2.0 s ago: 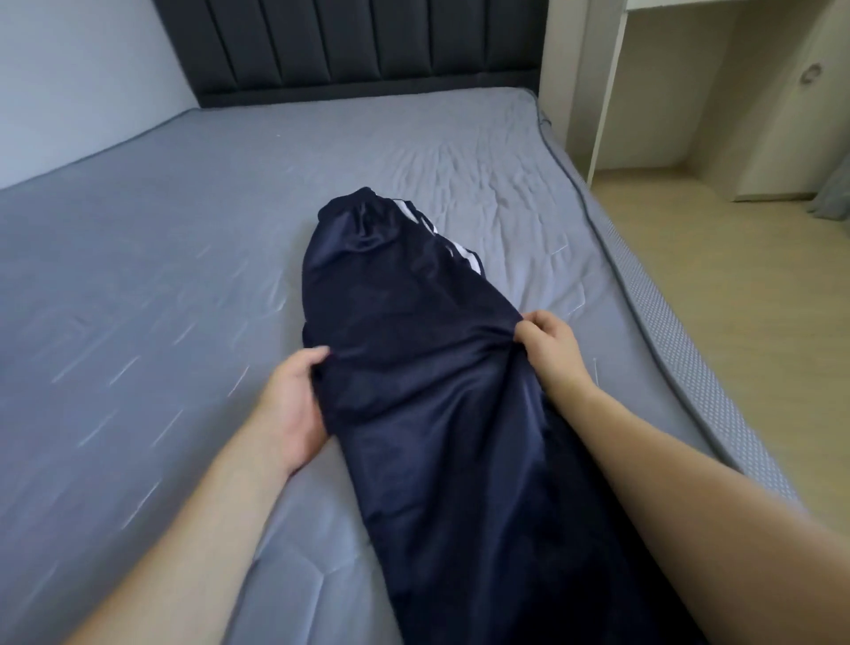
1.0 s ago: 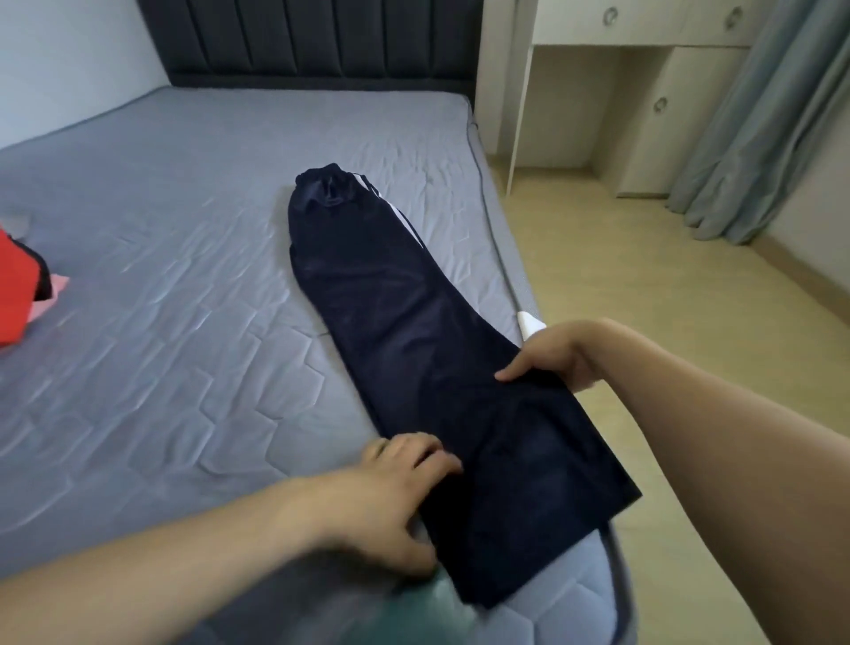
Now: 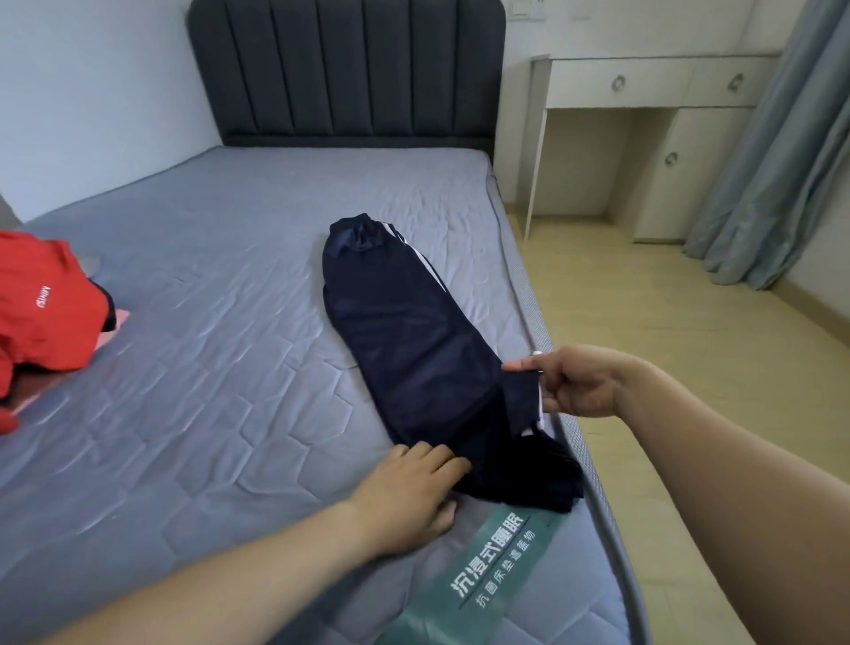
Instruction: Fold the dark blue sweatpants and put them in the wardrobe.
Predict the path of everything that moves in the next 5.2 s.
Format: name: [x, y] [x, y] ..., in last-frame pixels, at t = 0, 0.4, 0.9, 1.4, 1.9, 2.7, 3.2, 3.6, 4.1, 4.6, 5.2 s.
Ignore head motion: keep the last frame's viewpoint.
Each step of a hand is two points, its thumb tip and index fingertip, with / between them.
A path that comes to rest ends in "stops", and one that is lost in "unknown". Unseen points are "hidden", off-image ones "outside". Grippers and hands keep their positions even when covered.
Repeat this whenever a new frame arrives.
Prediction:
dark blue sweatpants with white stripes: [418, 352] [408, 329] [385, 324] [345, 414] [347, 407] [364, 375] [374, 324] [394, 338] [401, 339] [379, 335] [378, 347]
left hand: [448, 503]/[463, 464] [396, 384]/[408, 376] [399, 415]/[403, 404] [315, 459]/[291, 511] [310, 367]/[303, 378] [333, 325]/[331, 326] [336, 230]/[333, 230] [358, 267]/[356, 266] [366, 262]/[365, 266] [355, 285]/[358, 300] [338, 358]/[333, 370]
right hand: [553, 392]/[507, 376] [521, 359]/[509, 360] [433, 369]/[434, 370] [393, 447]/[415, 466] [393, 372]/[397, 383] [414, 325]/[409, 328] [399, 230]/[396, 225] [392, 263]/[397, 259] [406, 260]/[412, 260] [409, 278]/[428, 287] [414, 346]/[422, 360]

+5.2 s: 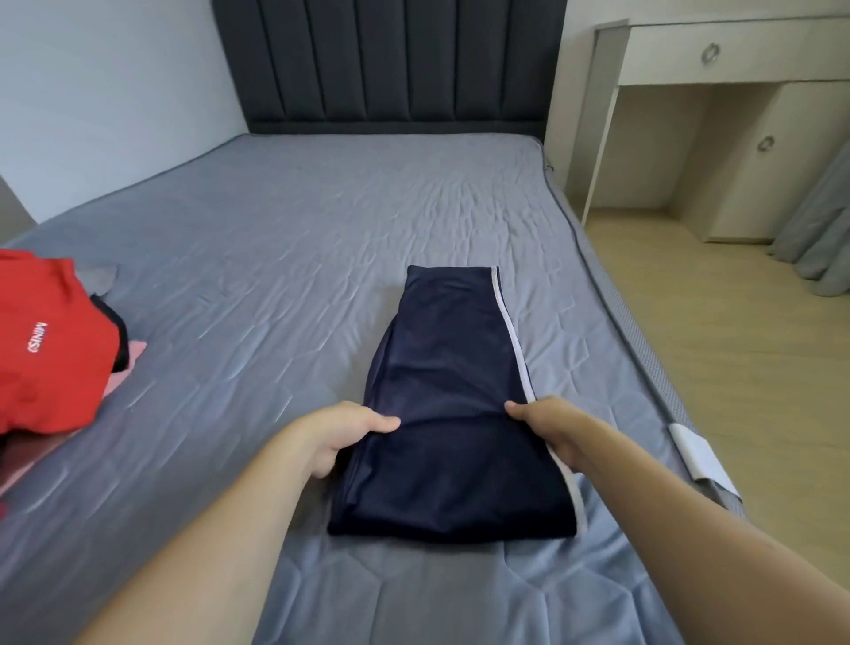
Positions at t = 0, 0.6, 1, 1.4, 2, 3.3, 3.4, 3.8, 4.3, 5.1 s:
dark blue sweatpants with white stripes: [452, 406] [453, 428] [458, 428] [456, 429] [460, 426] [488, 516] [480, 458] [473, 444] [467, 444] [463, 452]
left hand: [403, 423]/[393, 433] [389, 426]/[387, 433] [381, 402]/[370, 422] [359, 383]/[362, 408] [378, 449]/[374, 456] [360, 476]/[373, 481] [382, 377]/[391, 383] [398, 379]/[395, 389] [389, 444]/[371, 456] [339, 478]/[358, 484]
right hand: [500, 407]/[507, 421] [505, 475]/[507, 485] [511, 468]/[506, 481] [514, 451]/[518, 466] [523, 468]/[537, 475] [620, 459]/[595, 479] [586, 377]/[564, 382] [529, 371]/[536, 367] [524, 353]/[541, 366] [516, 390]/[540, 401]

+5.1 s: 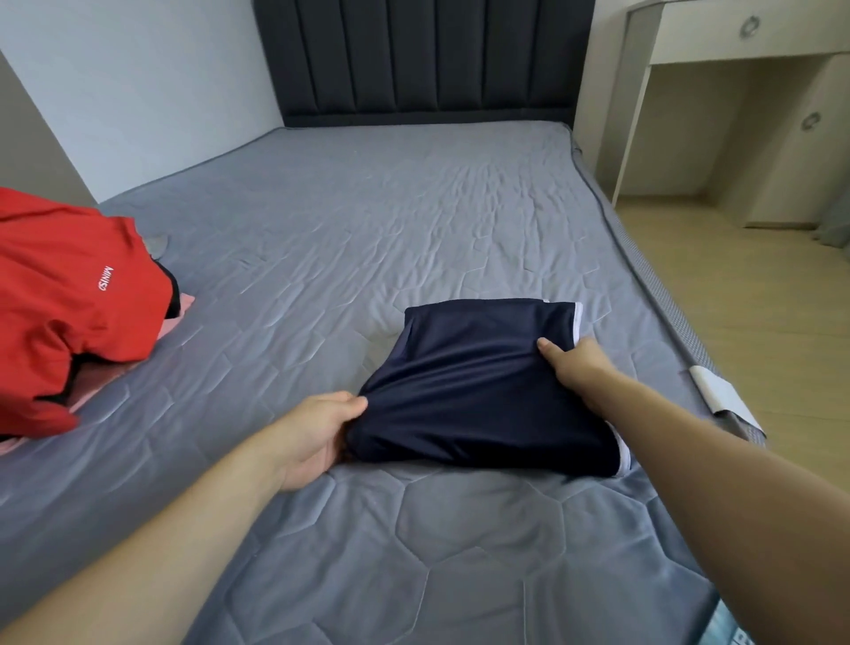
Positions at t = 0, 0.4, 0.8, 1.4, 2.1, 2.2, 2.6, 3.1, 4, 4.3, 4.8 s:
dark blue sweatpants with white stripes: [485, 388] [483, 387] [487, 381] [381, 180] hidden hidden hidden hidden hidden hidden hidden
left hand: [368, 400]/[385, 408] [393, 391]/[394, 406] [406, 304]/[404, 320] [327, 117]/[337, 175] unknown
right hand: [538, 335]/[561, 350] [543, 335]/[563, 357] [540, 293]/[554, 317] [432, 100]/[441, 161] unknown

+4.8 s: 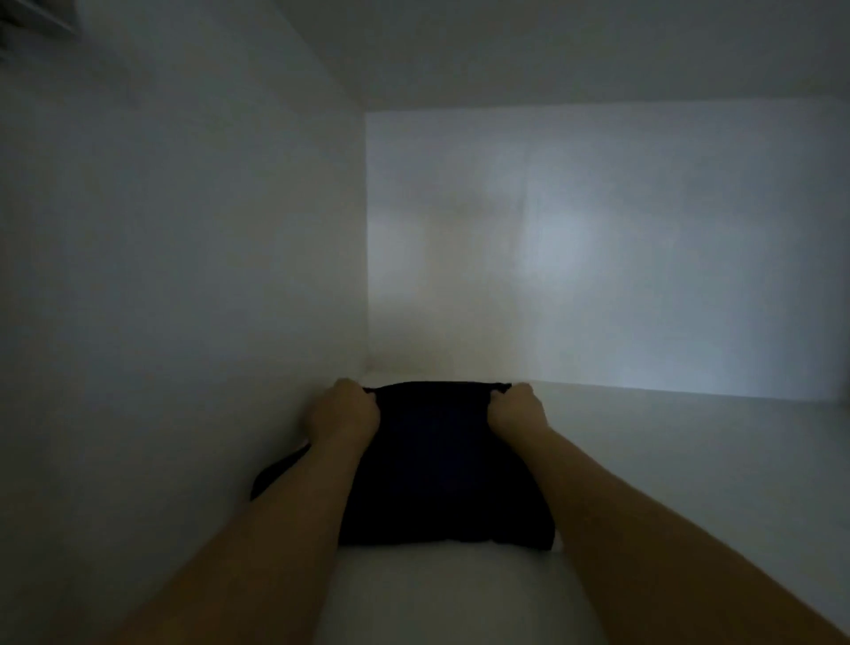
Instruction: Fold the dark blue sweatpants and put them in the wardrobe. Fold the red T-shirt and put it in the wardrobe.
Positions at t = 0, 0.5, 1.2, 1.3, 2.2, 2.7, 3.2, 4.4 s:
dark blue sweatpants with white stripes: [428, 463] [423, 409] [394, 401] [394, 401] hidden hidden hidden hidden
left hand: [369, 387]/[352, 399] [371, 355]/[372, 358] [502, 352]/[486, 341] [564, 359]/[545, 336] unknown
right hand: [494, 396]/[509, 399] [481, 366]/[503, 371] [637, 383]/[661, 359] [731, 410]/[758, 372] unknown

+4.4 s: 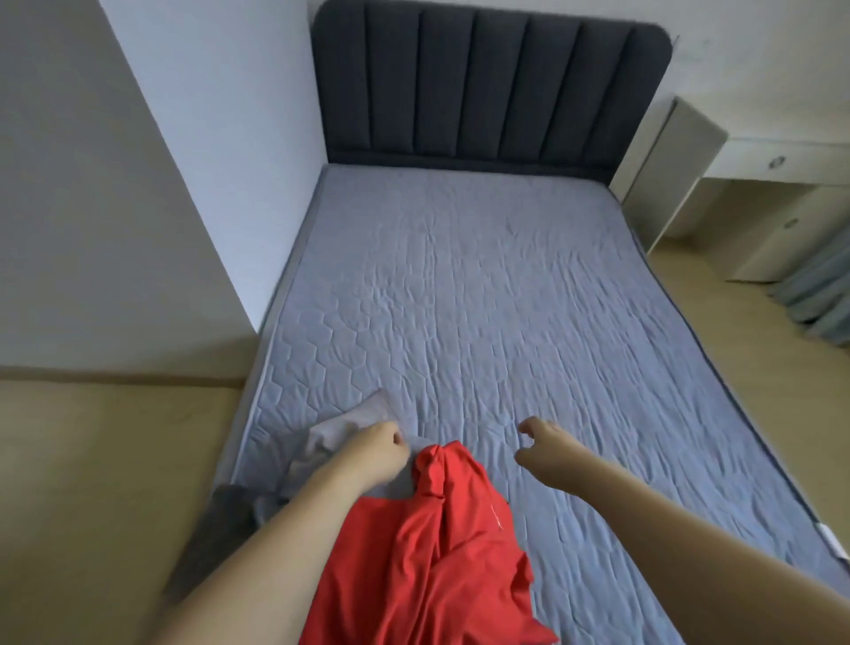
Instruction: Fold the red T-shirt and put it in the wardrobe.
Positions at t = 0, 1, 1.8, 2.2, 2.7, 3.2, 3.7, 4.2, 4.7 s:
red collared T-shirt: [432, 559] [515, 545] [813, 539] [817, 607] [687, 570] [697, 538] [670, 515] [701, 536] [771, 600]
left hand: [400, 443]/[398, 457] [517, 454]/[532, 437] outside unknown
right hand: [520, 450]/[522, 424] [612, 487]/[604, 487] outside outside/[844, 570] [719, 500]/[715, 489] [716, 477]/[712, 473] [683, 454]/[682, 433] [774, 483]/[764, 475] [794, 564]/[801, 571]

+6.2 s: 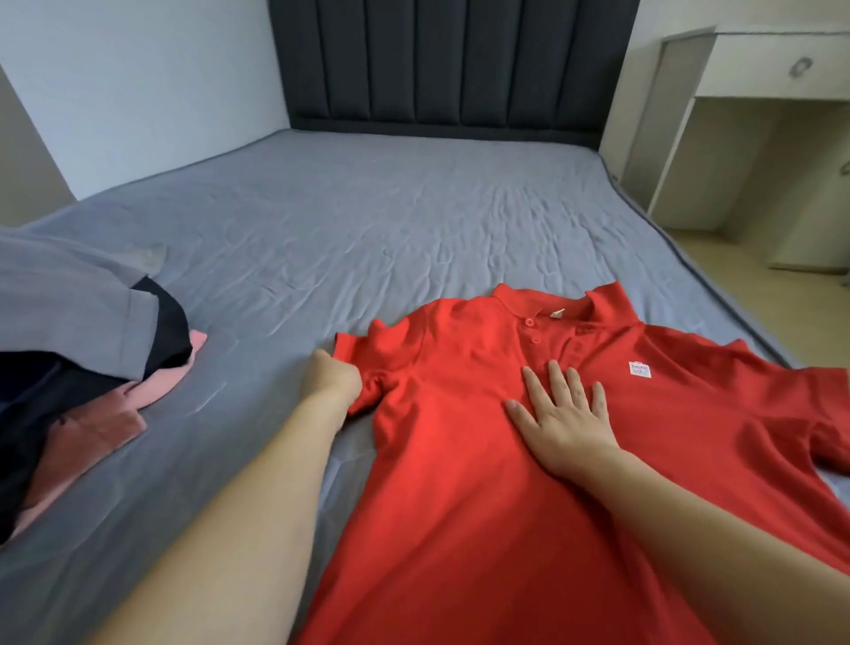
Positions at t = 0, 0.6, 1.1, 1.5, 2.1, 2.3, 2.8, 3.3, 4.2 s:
red collared T-shirt: [558, 485] [592, 469] [571, 452] [579, 441] [603, 499] [595, 497] [631, 497] [565, 528] [658, 640]
left hand: [339, 375]/[328, 365] [522, 332]/[505, 312] [492, 305]/[486, 299] [499, 311]/[512, 327] [591, 377]/[574, 349] outside/[803, 465] [743, 380]/[760, 403] [660, 427]/[612, 391] outside
right hand: [508, 403]/[524, 365] [620, 369]/[633, 340] [608, 322]/[602, 312] [661, 321]/[637, 328] [754, 375]/[776, 369] [821, 389]/[835, 394] [806, 283]/[789, 295] [660, 391]/[670, 356] outside

